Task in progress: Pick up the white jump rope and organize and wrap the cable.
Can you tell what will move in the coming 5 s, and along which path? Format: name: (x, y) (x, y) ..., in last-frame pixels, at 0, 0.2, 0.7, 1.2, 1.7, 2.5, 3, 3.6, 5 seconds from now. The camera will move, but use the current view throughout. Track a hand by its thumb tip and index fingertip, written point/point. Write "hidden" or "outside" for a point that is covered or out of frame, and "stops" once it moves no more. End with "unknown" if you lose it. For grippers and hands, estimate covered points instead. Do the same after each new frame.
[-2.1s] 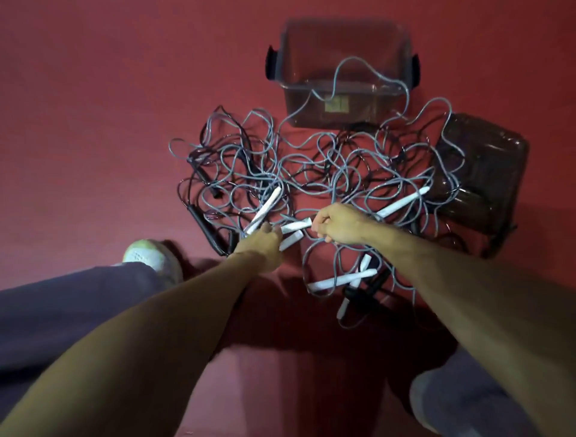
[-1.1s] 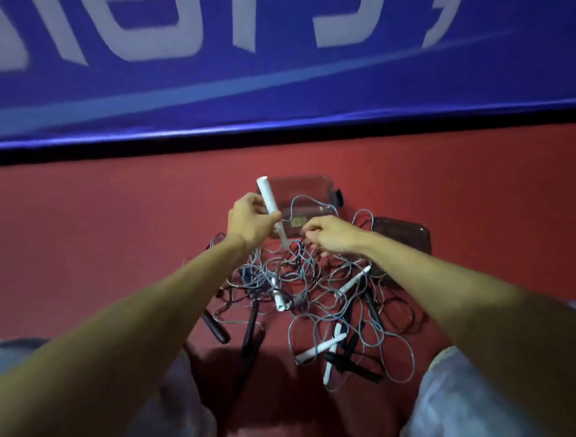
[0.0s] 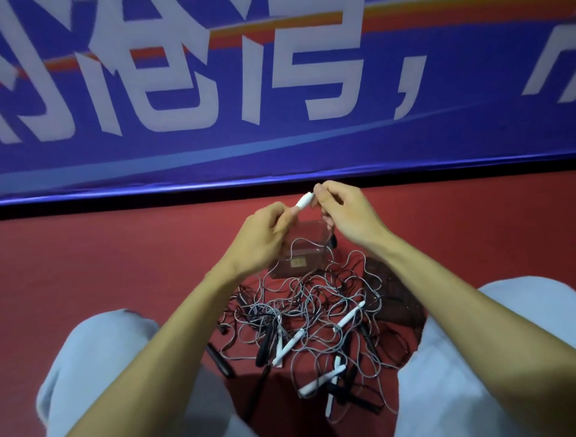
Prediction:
white-handled jump rope with grey cable: (297, 207) (299, 199) (245, 204) (279, 230) (285, 231) (249, 222) (296, 233) (262, 206) (275, 221)
left hand: (298, 206)/(294, 229) (295, 195)/(299, 222) (236, 171)/(261, 188) (296, 227)/(305, 226) (306, 217)/(313, 224) (254, 203)/(258, 199) (304, 241)/(307, 243) (271, 177)/(274, 181) (295, 207)/(296, 216)
right hand: (315, 183)/(310, 205) (310, 190)/(300, 209) (290, 241)/(285, 242) (335, 165)/(326, 157) (345, 184)/(340, 177) (313, 214)/(308, 204) (341, 180)/(338, 173) (311, 230)/(295, 223) (355, 158)/(343, 168)

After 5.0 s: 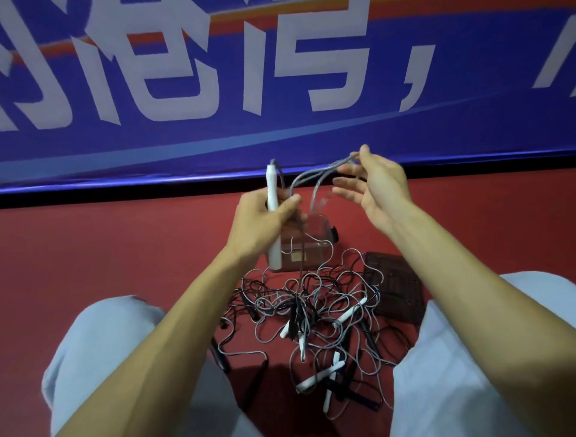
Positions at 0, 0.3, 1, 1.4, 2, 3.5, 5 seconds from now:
white-handled jump rope with grey cable: (275, 213) (256, 188) (245, 203) (284, 235) (268, 197) (300, 230) (295, 230)
left hand: (296, 198)/(297, 207) (268, 153)/(275, 160) (252, 173)/(261, 174) (303, 233)/(313, 227) (288, 171)/(292, 175) (323, 224)/(328, 229) (313, 227)/(324, 229)
right hand: (360, 146)/(347, 157) (318, 205)/(307, 200) (304, 204)/(293, 201) (328, 148)/(325, 143) (330, 167)/(319, 170) (344, 155)/(336, 155) (340, 149)/(333, 152)

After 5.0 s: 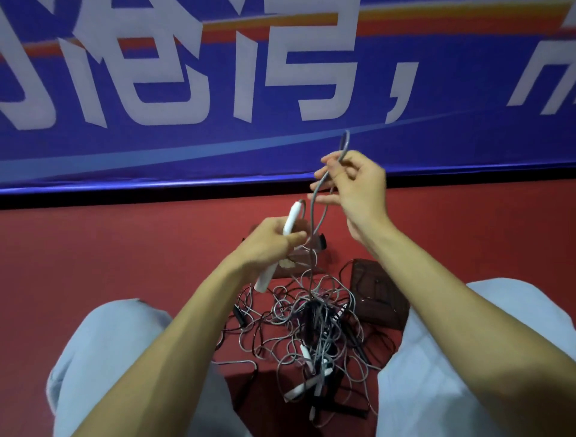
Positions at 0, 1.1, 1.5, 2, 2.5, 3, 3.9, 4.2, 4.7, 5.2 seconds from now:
white-handled jump rope with grey cable: (285, 238) (248, 203) (272, 229) (286, 238) (262, 208) (266, 222) (289, 238) (261, 218) (260, 221) (294, 244)
left hand: (303, 235)/(314, 237) (243, 163)/(258, 166) (289, 222)/(298, 223) (305, 233)/(305, 245) (268, 172)/(274, 178) (280, 209)/(289, 209) (308, 232)/(312, 242) (272, 186)/(277, 189) (271, 194)/(279, 195) (305, 222)/(314, 235)
right hand: (329, 161)/(323, 164) (301, 222)/(294, 224) (316, 182)/(315, 183) (336, 173)/(320, 186) (290, 262)/(290, 271) (308, 198)/(305, 201) (343, 184)/(332, 189) (313, 245)/(289, 235) (311, 215)/(304, 210) (339, 195)/(337, 189)

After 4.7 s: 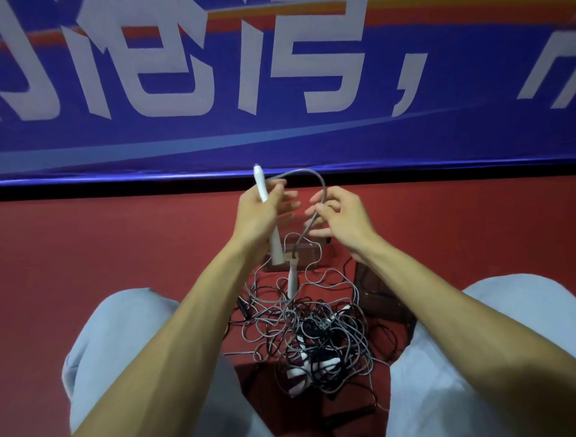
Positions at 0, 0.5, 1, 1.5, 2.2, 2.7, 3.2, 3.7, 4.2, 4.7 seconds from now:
white-handled jump rope with grey cable: (269, 213) (302, 236) (303, 245) (305, 218) (326, 208) (298, 175) (245, 171) (274, 183) (324, 230) (329, 211)
left hand: (280, 185)/(288, 187) (314, 214)/(323, 227) (328, 222)/(327, 241) (303, 220)/(295, 222) (322, 228)/(320, 232) (308, 189)/(298, 204) (256, 165)/(265, 181) (283, 193)/(262, 204) (327, 218)/(298, 247) (303, 205)/(312, 224)
right hand: (319, 208)/(313, 202) (349, 187)/(346, 181) (361, 187)/(358, 187) (312, 182)/(315, 217) (358, 172)/(367, 185) (325, 178)/(329, 206) (297, 254)/(305, 261) (320, 239)/(313, 240) (331, 207)/(331, 213) (342, 187)/(346, 196)

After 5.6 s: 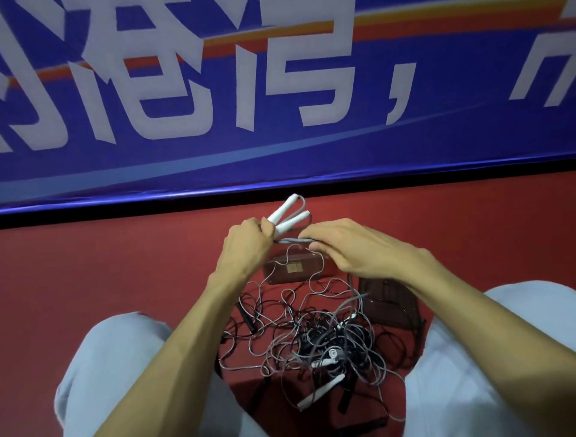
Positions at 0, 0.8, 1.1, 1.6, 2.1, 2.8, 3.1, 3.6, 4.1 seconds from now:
white-handled jump rope with grey cable: (282, 223) (315, 257) (326, 247) (323, 227) (276, 184) (301, 241) (319, 256) (316, 219) (270, 191)
left hand: (263, 217)/(265, 234) (303, 236)/(290, 256) (326, 254)/(316, 231) (302, 240)/(318, 203) (271, 204)/(279, 211) (288, 258)/(282, 248) (321, 276)/(289, 264) (299, 239)/(302, 246) (266, 210)/(277, 189)
right hand: (308, 244)/(306, 249) (313, 228)/(314, 242) (327, 220)/(328, 231) (339, 188)/(324, 220) (319, 261)/(324, 263) (324, 226)/(307, 223) (315, 217)/(326, 215) (336, 201)/(331, 204) (319, 254)/(321, 259)

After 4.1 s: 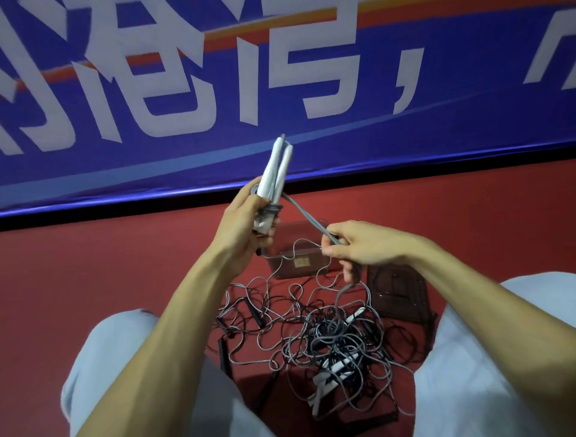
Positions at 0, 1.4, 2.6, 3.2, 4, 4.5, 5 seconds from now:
white-handled jump rope with grey cable: (273, 184) (319, 236) (312, 245) (325, 222) (275, 200) (323, 241) (328, 232)
left hand: (268, 204)/(279, 182) (297, 244)/(304, 239) (311, 265)/(303, 249) (314, 239)/(319, 235) (274, 209)/(272, 206) (325, 259)/(326, 241) (317, 239)/(327, 232)
right hand: (324, 248)/(326, 253) (325, 215)/(333, 227) (341, 228)/(313, 230) (332, 214)/(332, 214) (320, 228)/(306, 223) (325, 209)/(326, 207) (329, 207)/(329, 212)

